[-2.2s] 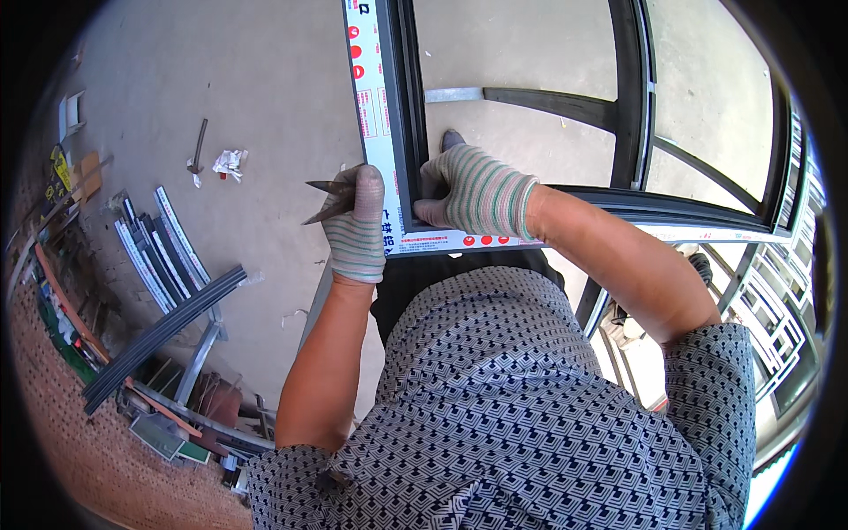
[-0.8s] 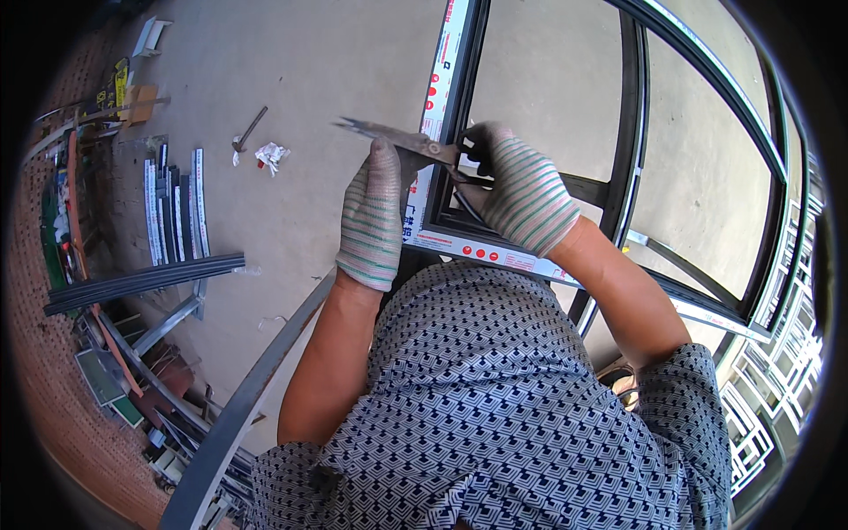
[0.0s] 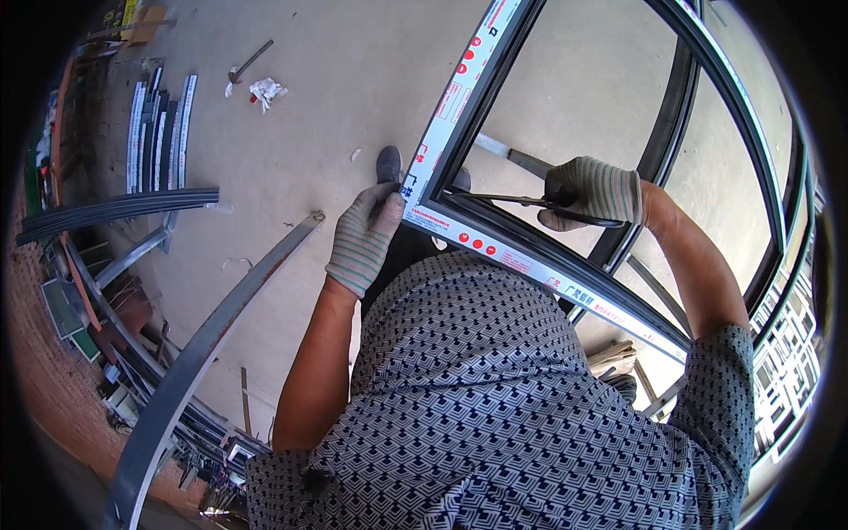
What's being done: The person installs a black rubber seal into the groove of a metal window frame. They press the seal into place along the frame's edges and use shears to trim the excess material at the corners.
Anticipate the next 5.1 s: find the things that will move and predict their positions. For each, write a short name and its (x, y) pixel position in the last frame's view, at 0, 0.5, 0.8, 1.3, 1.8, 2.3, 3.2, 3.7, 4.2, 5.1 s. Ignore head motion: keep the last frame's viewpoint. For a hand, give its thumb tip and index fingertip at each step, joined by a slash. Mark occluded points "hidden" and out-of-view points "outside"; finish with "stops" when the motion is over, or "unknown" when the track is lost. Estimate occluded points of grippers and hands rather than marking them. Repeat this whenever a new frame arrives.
large metal shears with black handles: (527, 201) (526, 188) (525, 186) (512, 185) (508, 185) (509, 185) (560, 186) (553, 191) (571, 180) (547, 180)
left hand: (398, 199)/(398, 186) (403, 200)/(403, 191) (404, 200)/(402, 191) (401, 201)/(399, 190) (399, 197)/(397, 188) (398, 196)/(399, 188) (409, 204)/(404, 192) (451, 209)/(432, 188) (381, 179)/(374, 171) (320, 69)/(316, 72)
right hand: (549, 215)/(563, 208) (547, 202)/(559, 189) (547, 203)/(561, 187) (529, 203)/(550, 187) (523, 198)/(548, 190) (523, 198)/(550, 187) (566, 204)/(581, 203) (549, 212)/(561, 225) (549, 192)/(548, 204) (528, 186)/(518, 201)

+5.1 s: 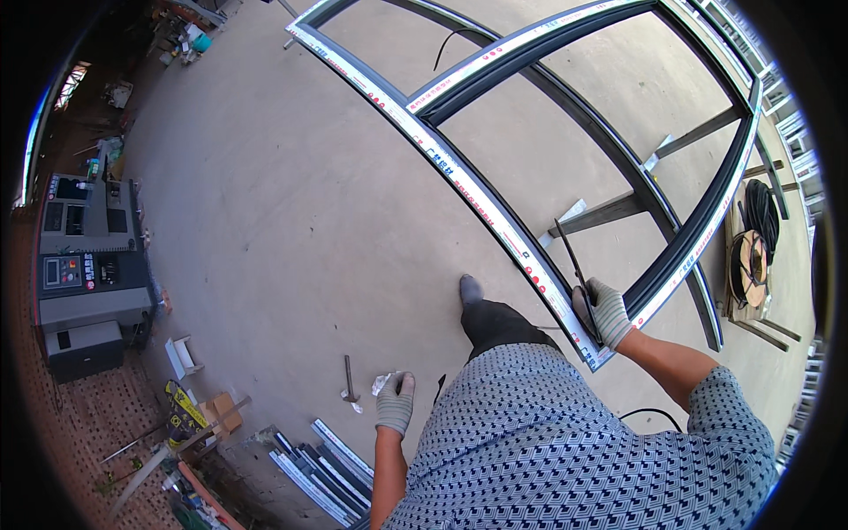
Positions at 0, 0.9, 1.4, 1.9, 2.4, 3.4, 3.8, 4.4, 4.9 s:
large metal shears with black handles: (578, 269) (545, 229) (483, 161) (477, 149) (474, 145) (486, 145) (486, 151) (471, 135) (455, 123)
left hand: (409, 375)/(408, 375) (357, 108)/(355, 108) (408, 84)/(399, 88) stops
right hand: (576, 290)/(583, 300) (540, 245)/(555, 252) (484, 170)/(517, 178) (477, 157)/(515, 163) (491, 153)/(519, 157) (486, 151)/(522, 162) (491, 161)/(521, 172) (473, 142)/(515, 148) (453, 130)/(502, 134)

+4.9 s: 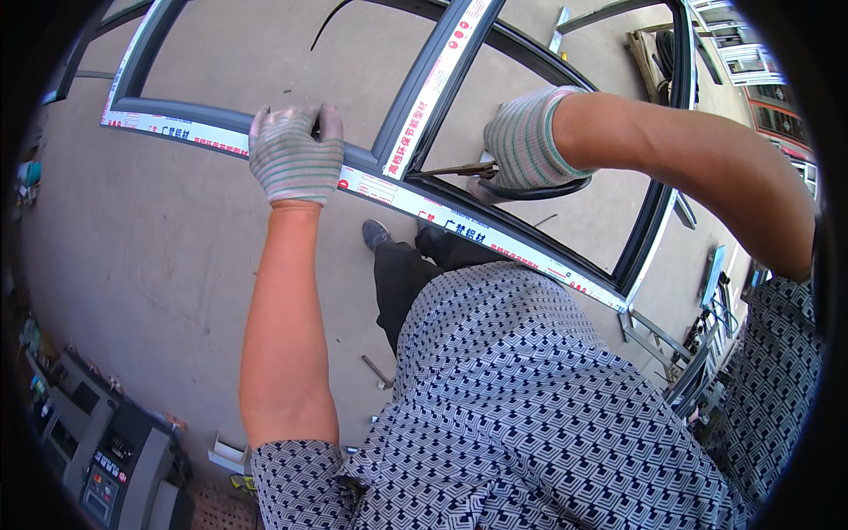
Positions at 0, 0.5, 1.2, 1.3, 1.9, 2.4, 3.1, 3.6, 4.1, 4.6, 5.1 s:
large metal shears with black handles: (469, 170) (478, 172) (499, 186) (501, 185) (475, 205) (477, 196) (475, 200) (474, 203) (464, 194) (468, 199) (474, 203)
left hand: (341, 101)/(332, 115) (338, 103)/(327, 115) (332, 109)/(321, 120) (329, 111)/(318, 120) (320, 113)/(313, 125) (320, 116)/(312, 126) stops
right hand: (484, 193)/(536, 171) (492, 188)/(523, 174) (513, 198)/(534, 199) (516, 201)/(528, 201) (508, 213)/(509, 201) (510, 208)/(511, 198) (503, 211)/(510, 204) (509, 212)/(509, 208) (493, 200)/(501, 196) (498, 208)/(501, 197) (503, 210)/(502, 200)

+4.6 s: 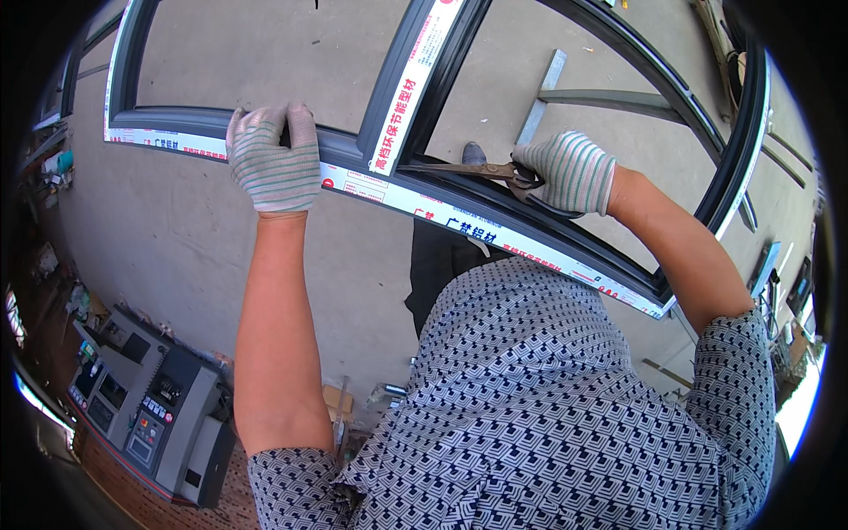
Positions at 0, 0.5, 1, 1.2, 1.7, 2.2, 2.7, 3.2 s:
large metal shears with black handles: (493, 171) (500, 176) (505, 174) (514, 170) (496, 160) (499, 160) (498, 165) (504, 164)
right hand: (527, 184)/(532, 168) (534, 186)/(533, 172) (546, 187)/(542, 176) (548, 183)/(548, 172) (526, 172)/(537, 159) (532, 175)/(551, 166) (517, 178)/(551, 167) (530, 177)/(554, 167)

